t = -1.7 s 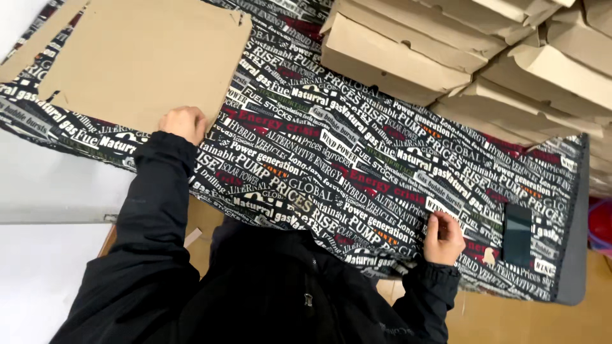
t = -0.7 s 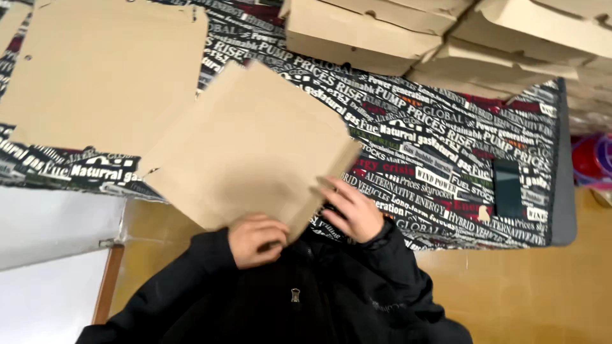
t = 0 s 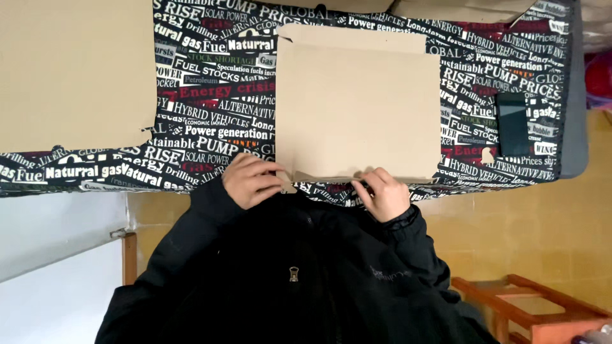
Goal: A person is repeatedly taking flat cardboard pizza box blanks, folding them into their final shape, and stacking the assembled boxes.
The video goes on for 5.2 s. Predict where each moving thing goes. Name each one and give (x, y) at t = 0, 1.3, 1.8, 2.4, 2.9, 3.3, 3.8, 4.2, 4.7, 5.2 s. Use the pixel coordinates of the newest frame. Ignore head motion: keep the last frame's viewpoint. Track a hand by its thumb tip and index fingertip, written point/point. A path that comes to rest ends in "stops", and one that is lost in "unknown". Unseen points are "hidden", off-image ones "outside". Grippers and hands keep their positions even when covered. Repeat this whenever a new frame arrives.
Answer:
brown cardboard pizza box base: (357, 107) (361, 99) (366, 99) (359, 108) (339, 108) (342, 99) (343, 96) (350, 95) (346, 95) (337, 97)
left hand: (281, 188)/(281, 183) (291, 170)/(292, 171) (301, 171)/(300, 169) (251, 141)/(258, 124) (244, 151)/(246, 147) (253, 159)/(256, 160) (269, 159)/(266, 159) (289, 163)/(288, 153) (248, 151)/(243, 137) (166, 123)/(142, 124)
right hand: (352, 182)/(358, 178) (354, 176)/(355, 172) (351, 175)/(351, 171) (371, 186)/(372, 183) (403, 155)/(411, 146) (437, 152)/(448, 131) (397, 180)/(399, 171) (398, 180)/(399, 173) (399, 179)/(416, 156) (391, 182)/(395, 182)

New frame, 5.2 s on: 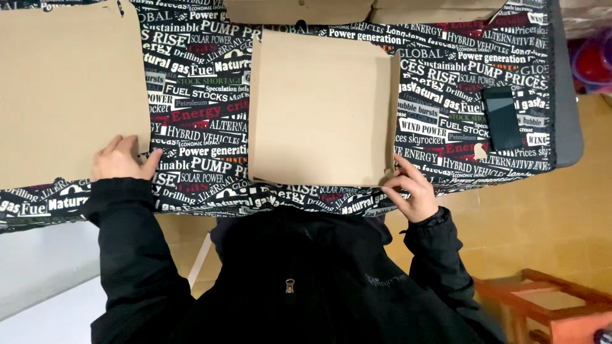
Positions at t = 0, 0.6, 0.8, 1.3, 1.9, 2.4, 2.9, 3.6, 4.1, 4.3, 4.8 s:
brown cardboard pizza box base: (321, 110) (287, 122) (288, 120) (290, 146) stops
brown cardboard pizza box lid: (65, 94) (71, 101) (75, 109) (2, 127) hidden (314, 99) (293, 143) (273, 98) (278, 85) (281, 79) (292, 63)
left hand: (160, 148)/(137, 152) (150, 157)/(145, 151) (161, 164)/(147, 167) (54, 231)/(14, 228) (152, 164)/(111, 135) (254, 192)/(224, 125) (243, 122)/(245, 104) (235, 109)/(262, 106) (241, 103)/(261, 106) (244, 107)/(266, 102) (230, 41)/(225, 3)
right hand: (384, 188)/(388, 187) (355, 197)/(358, 181) (357, 198)/(367, 168) (379, 178)/(386, 154) (352, 193)/(364, 153) (382, 108)/(360, 111) (358, 180)/(366, 73) (363, 67)/(326, 50) (369, 55)/(330, 34) (373, 50)/(327, 25) (309, 39)/outside

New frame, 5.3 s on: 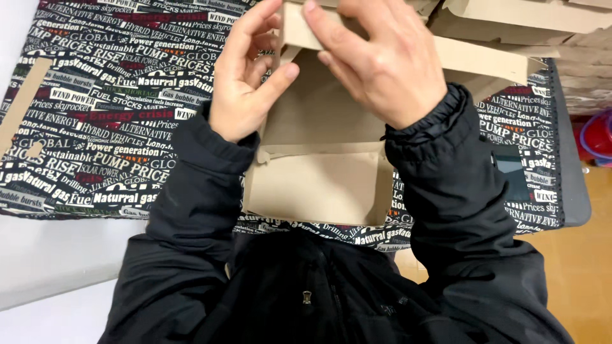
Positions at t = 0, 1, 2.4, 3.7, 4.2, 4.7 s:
brown cardboard pizza box lid: (354, 96) (347, 77) (368, 70) (368, 61) (371, 68) (367, 65)
left hand: (295, 65)/(274, 6) (231, 10)/outside (262, 145)/(266, 122) (259, 124)/(250, 104) stops
right hand: (324, 40)/(311, 9) (450, 104)/(441, 85) (480, 106)/(473, 115) (480, 111)/(482, 112) (477, 114)/(471, 112) (479, 116)/(479, 103)

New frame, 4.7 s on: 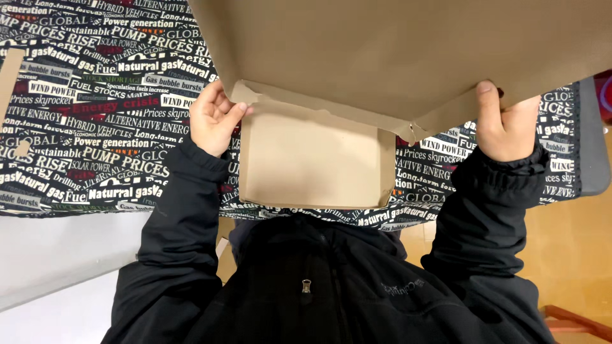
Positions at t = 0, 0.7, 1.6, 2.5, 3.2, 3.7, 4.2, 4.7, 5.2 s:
brown cardboard pizza box lid: (359, 29) (367, 39) (358, 65) (326, 78) (296, 73) (250, 68) (247, 69) (254, 44) (318, 114)
left hand: (245, 105)/(235, 81) (247, 114)/(233, 94) (231, 115)/(220, 69) (234, 112)/(239, 88) (216, 117)/(212, 107) (207, 128)/(208, 116) (205, 130)/(204, 113) (198, 112)/(178, 98) (237, 57)/(227, 41)
right hand: (489, 80)/(489, 64) (501, 80)/(508, 65) (451, 94)/(453, 80) (448, 87)/(450, 72) (397, 155)/(395, 102) (370, 146)/(366, 115) (366, 151)/(362, 115) (390, 136)/(388, 96) (408, 108)/(422, 87)

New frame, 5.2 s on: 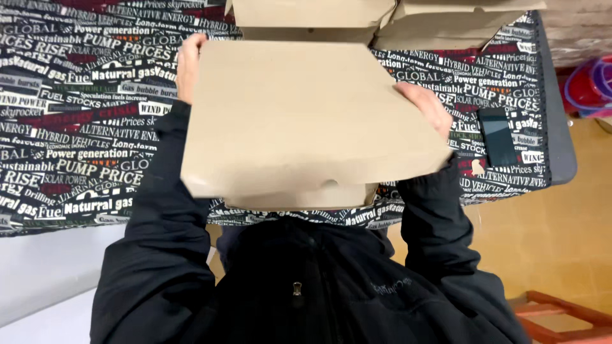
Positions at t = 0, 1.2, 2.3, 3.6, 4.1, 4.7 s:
brown cardboard pizza box lid: (301, 113) (298, 137) (294, 132) (285, 128) (312, 114) (336, 112)
left hand: (216, 57)/(205, 41) (233, 165)/(213, 130) (224, 158)/(210, 133) (223, 66)/(222, 66) (247, 143)/(231, 99) (220, 223)/(200, 162)
right hand: (390, 105)/(402, 84) (391, 166)/(377, 158) (355, 184)/(383, 155) (364, 86)/(365, 83) (391, 79)/(396, 69) (491, 71)/(480, 36)

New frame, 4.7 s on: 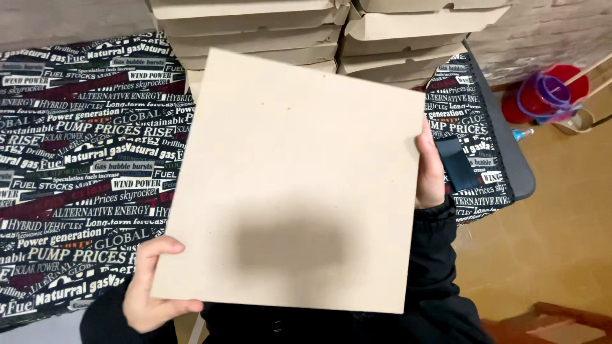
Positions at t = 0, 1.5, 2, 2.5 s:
right hand: (422, 133)/(408, 102) (332, 194)/(329, 183) (323, 186)/(328, 169) (318, 181)/(325, 151)

